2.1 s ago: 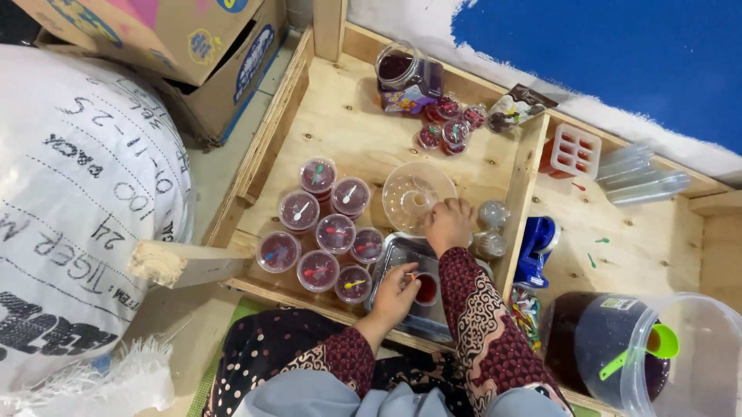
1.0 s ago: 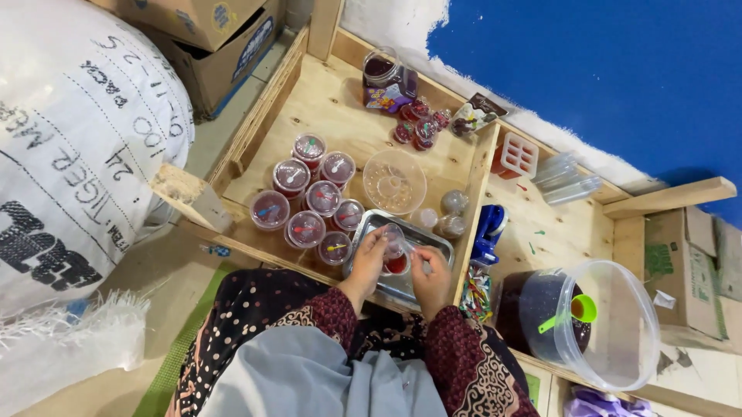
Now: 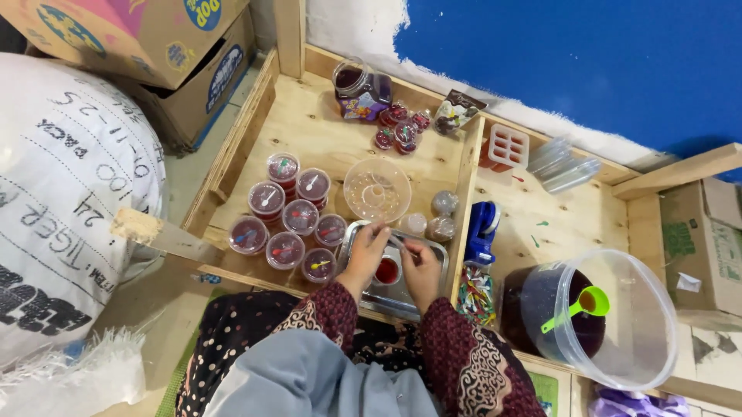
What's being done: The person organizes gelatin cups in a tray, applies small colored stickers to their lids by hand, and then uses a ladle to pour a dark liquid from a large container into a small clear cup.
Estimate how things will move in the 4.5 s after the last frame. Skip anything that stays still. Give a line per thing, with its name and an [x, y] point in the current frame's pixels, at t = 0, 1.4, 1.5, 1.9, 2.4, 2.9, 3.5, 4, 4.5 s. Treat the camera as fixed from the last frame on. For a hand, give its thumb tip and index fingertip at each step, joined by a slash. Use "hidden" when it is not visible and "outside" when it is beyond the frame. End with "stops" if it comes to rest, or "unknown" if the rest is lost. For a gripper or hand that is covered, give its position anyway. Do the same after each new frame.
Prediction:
small clear round lid: [380, 236] [389, 272] [387, 270] [383, 268] [382, 267] [387, 278] [390, 279] stops
left hand: [389, 229]/[386, 225] [367, 290]/[374, 274] [367, 291]/[372, 273] [366, 290]/[374, 271] [363, 293]/[373, 272] [366, 292]/[378, 277] [388, 293]/[385, 262] stops
right hand: [402, 251]/[404, 246] [383, 291]/[395, 259] [381, 288]/[393, 256] [378, 285]/[390, 252] [380, 287]/[388, 254] [378, 290]/[397, 264] [396, 294]/[405, 269] [395, 292]/[399, 266] [394, 293]/[396, 267]

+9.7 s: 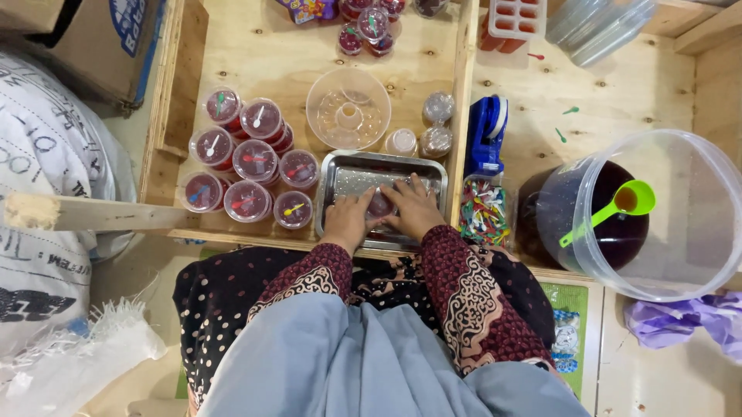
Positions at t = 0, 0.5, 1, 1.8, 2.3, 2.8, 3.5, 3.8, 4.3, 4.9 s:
small clear cup of red gelatin: [379, 205] [378, 200] [378, 198] [379, 200] [383, 201] [384, 202] [380, 201] [383, 200] [384, 196] [385, 189]
small clear round lid: [379, 204] [378, 199] [378, 196] [379, 199] [383, 200] [384, 201] [380, 200] [382, 197] [383, 193] [385, 187]
left hand: [381, 222]/[373, 189] [379, 217]/[369, 191] [366, 213]/[362, 194] [379, 217]/[372, 188] [379, 218]/[375, 188] [381, 218]/[379, 189] [372, 217]/[368, 190] [385, 229]/[384, 205] [385, 229]/[383, 205] [400, 223]/[399, 204]
right hand: [384, 220]/[381, 189] [383, 215]/[386, 187] [384, 212]/[400, 204] [382, 214]/[386, 185] [386, 218]/[392, 186] [387, 219]/[387, 186] [384, 215]/[383, 186] [385, 216]/[383, 179] [386, 213]/[384, 183] [479, 220]/[481, 197]

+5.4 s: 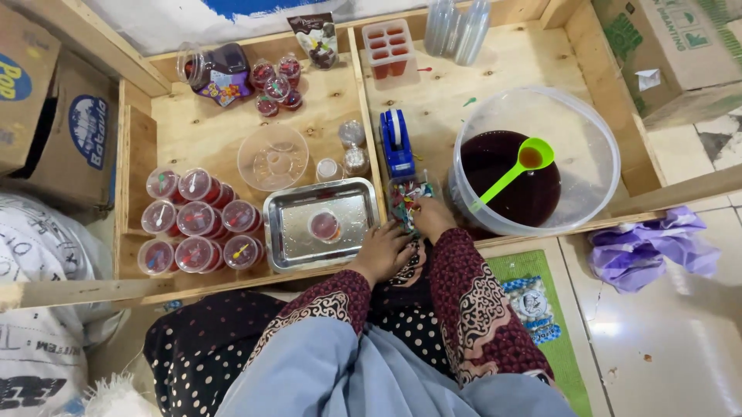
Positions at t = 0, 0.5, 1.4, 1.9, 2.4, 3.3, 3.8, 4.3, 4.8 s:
left hand: [414, 248]/[411, 239] [413, 251]/[414, 240] [407, 259]/[409, 244] [389, 266]/[393, 246] [324, 286]/[322, 269] [307, 259]/[309, 255] [296, 247]/[294, 237] [298, 244]/[293, 234] [318, 252]/[314, 234]
right hand: [415, 214]/[414, 210] [413, 204]/[411, 204] [414, 206]/[416, 207] [398, 207]/[402, 202] [355, 261]/[347, 250] [311, 268]/[306, 259] [315, 239]/[311, 233] [314, 241]/[311, 232] [327, 207]/[325, 199]

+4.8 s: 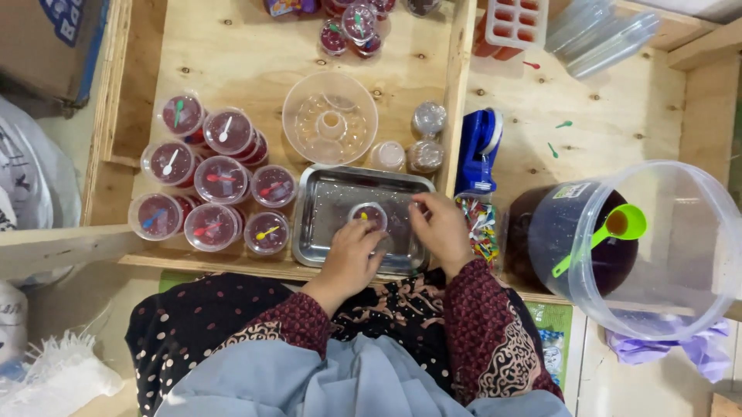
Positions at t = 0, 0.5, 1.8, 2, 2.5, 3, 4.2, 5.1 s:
left hand: [383, 253]/[387, 234] [491, 254]/[491, 235] [484, 248]/[479, 239] [482, 248]/[477, 239] [480, 248]/[480, 236] [456, 283]/[462, 268] [348, 242]/[349, 221] [350, 240]/[359, 229]
right hand: [411, 210]/[411, 200] [494, 182]/[495, 179] [492, 191]/[487, 197] [487, 196]/[484, 200] [478, 196]/[476, 199] [481, 200]/[481, 203] [372, 229]/[369, 227] [366, 228]/[368, 223]

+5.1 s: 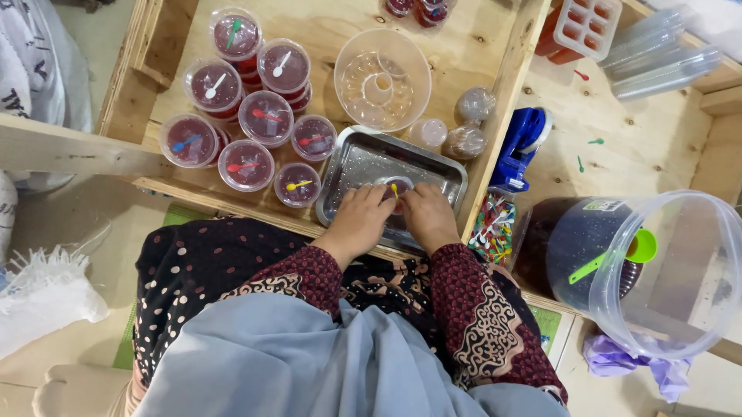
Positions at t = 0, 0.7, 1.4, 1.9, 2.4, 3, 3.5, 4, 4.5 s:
small clear cup of red gelatin: [394, 195] [394, 195] [394, 195] [389, 190] [392, 195] [402, 212] [412, 228] [387, 234] [327, 182]
small clear round lid: [394, 193] [394, 193] [394, 193] [389, 187] [392, 192] [401, 206] [412, 220] [385, 225] [324, 176]
tiny yellow plastic spoon: [394, 190] [394, 190] [394, 190] [390, 182] [392, 189] [402, 202] [413, 217] [385, 222] [323, 173]
left hand: [385, 211]/[395, 201] [379, 209]/[391, 195] [376, 220]/[388, 195] [376, 222]/[387, 193] [379, 215]/[387, 196] [394, 241]/[399, 219] [411, 265]/[413, 240] [380, 288]/[379, 254] [332, 236]/[317, 198]
right hand: [400, 202]/[403, 197] [401, 201]/[408, 186] [397, 194]/[409, 199] [401, 192]/[407, 200] [406, 198]/[408, 198] [413, 218]/[416, 214] [426, 237]/[430, 229] [401, 234]/[403, 225] [343, 180]/[343, 169]

